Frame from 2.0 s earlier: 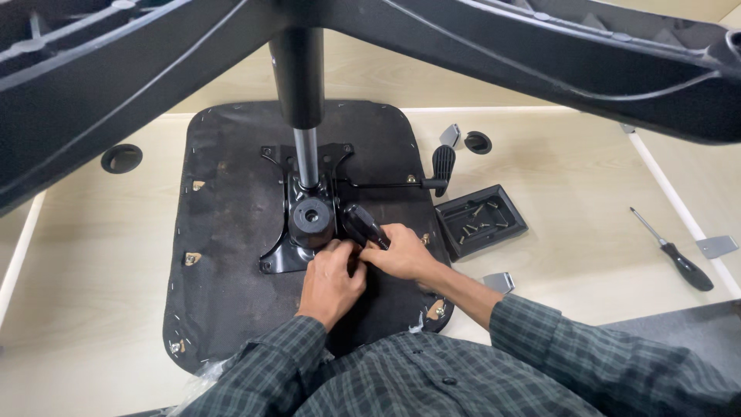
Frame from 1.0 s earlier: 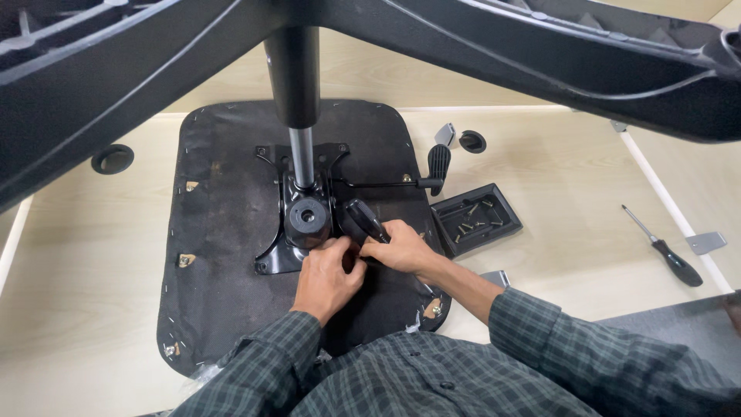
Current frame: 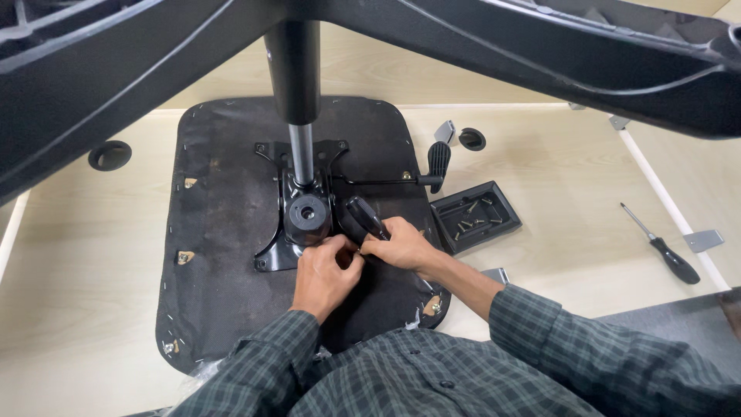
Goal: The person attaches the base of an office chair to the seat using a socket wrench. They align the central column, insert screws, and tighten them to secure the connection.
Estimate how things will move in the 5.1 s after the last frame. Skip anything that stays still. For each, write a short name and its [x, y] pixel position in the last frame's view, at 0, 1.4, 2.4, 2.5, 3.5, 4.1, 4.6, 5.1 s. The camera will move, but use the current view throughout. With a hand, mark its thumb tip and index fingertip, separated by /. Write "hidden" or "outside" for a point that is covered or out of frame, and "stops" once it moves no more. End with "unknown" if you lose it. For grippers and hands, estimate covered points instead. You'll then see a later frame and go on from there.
black-handled socket wrench: [373, 224] [376, 224] [375, 222] [375, 222] [375, 222] [376, 221] [376, 220] [383, 211]
right hand: [366, 249]/[378, 252] [366, 248]/[379, 253] [366, 246]/[374, 250] [366, 247]/[375, 250] [366, 246]/[375, 250] [366, 244]/[375, 249] [365, 245]/[372, 249] [362, 218]/[368, 232]

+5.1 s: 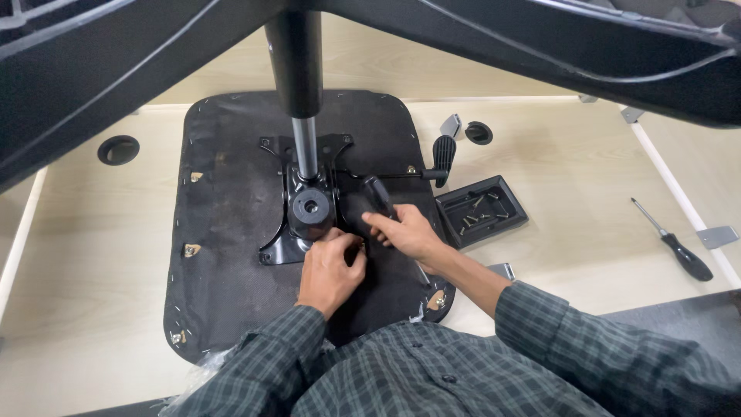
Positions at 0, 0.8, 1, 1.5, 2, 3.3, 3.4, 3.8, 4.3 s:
black-handled socket wrench: [387, 208] [380, 201] [379, 202] [377, 199] [382, 184] [376, 192] [373, 193] [370, 198] [377, 204]
right hand: [366, 216]/[373, 230] [351, 205]/[364, 219] [351, 206]/[364, 221] [347, 206]/[363, 218] [355, 192]/[363, 204] [364, 217]/[357, 197] [361, 220]/[362, 199] [357, 223]/[356, 202] [351, 225]/[358, 204]

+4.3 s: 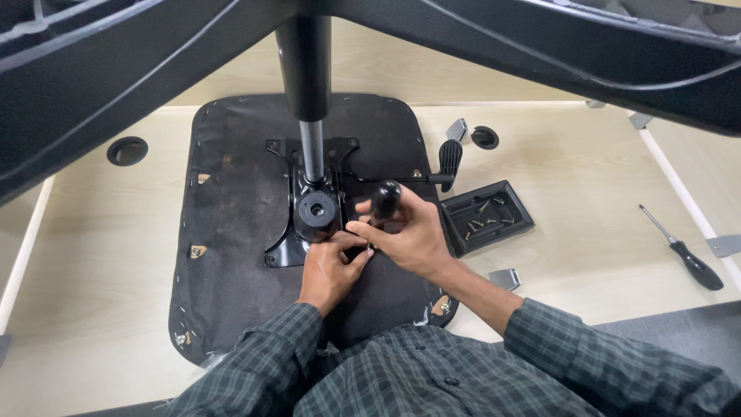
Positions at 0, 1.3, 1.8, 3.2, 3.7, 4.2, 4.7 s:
black-handled socket wrench: [383, 206] [383, 203] [387, 206] [392, 196] [384, 191] [381, 200] [377, 207]
right hand: [357, 227]/[364, 206] [362, 225]/[369, 207] [356, 224]/[372, 213] [373, 217]/[366, 196] [370, 213]/[367, 191] [356, 223]/[375, 212] [353, 228]/[358, 218]

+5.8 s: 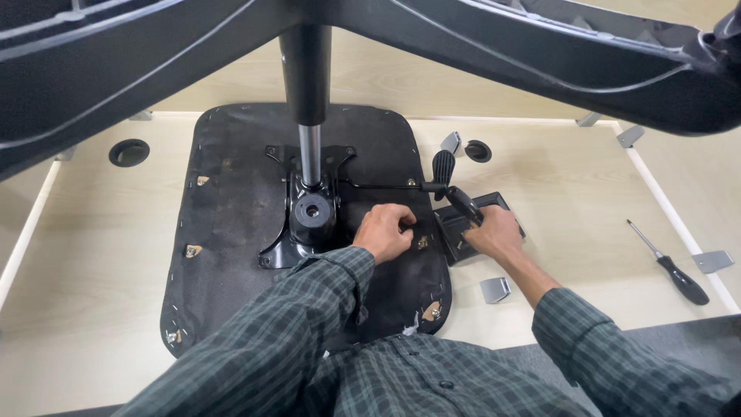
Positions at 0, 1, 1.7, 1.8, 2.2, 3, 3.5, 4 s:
black-handled socket wrench: [469, 211] [485, 211] [427, 223] [409, 229] [330, 248] [292, 263] [299, 248] [292, 244]
small metal screw: hidden hidden [403, 252] [387, 251] [315, 261] [278, 272] [265, 254] [266, 258]
left hand: [409, 232]/[412, 221] [407, 232]/[410, 223] [401, 260]/[404, 251] [385, 265]/[388, 253] [313, 259]/[322, 263] [282, 270]/[291, 269] [261, 258]/[268, 256] [261, 259]/[256, 260]
right hand: [471, 230]/[477, 225] [473, 236]/[484, 236] [403, 255]/[415, 254] [388, 259]/[395, 248] [316, 266]/[321, 259] [289, 281]/[286, 270] [299, 272]/[307, 269] [289, 281]/[272, 265]

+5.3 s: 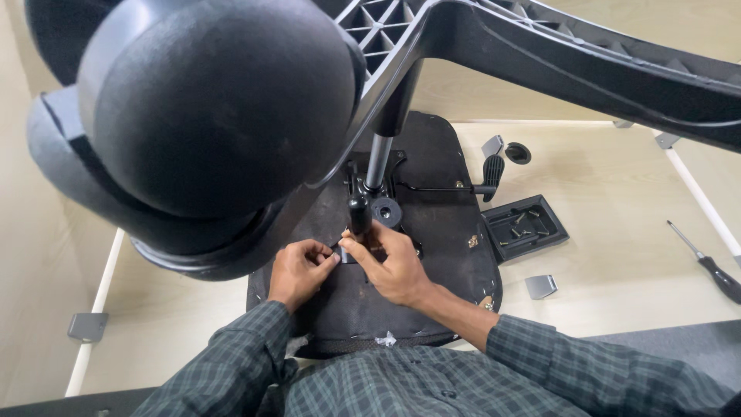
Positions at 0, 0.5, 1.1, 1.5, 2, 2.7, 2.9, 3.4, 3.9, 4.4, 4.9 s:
black-handled socket wrench: [360, 220] [375, 206] [368, 219] [368, 216] [366, 215] [368, 212] [365, 211] [365, 212] [360, 212] [341, 215] [346, 212]
right hand: [348, 246]/[348, 239] [355, 224]/[359, 210] [351, 237]/[354, 216] [350, 235]/[353, 210] [348, 233]/[352, 209] [349, 228]/[361, 196] [347, 229]/[357, 198] [347, 230]/[354, 199] [342, 230]/[352, 195] [329, 238]/[331, 219] [331, 236]/[337, 225]

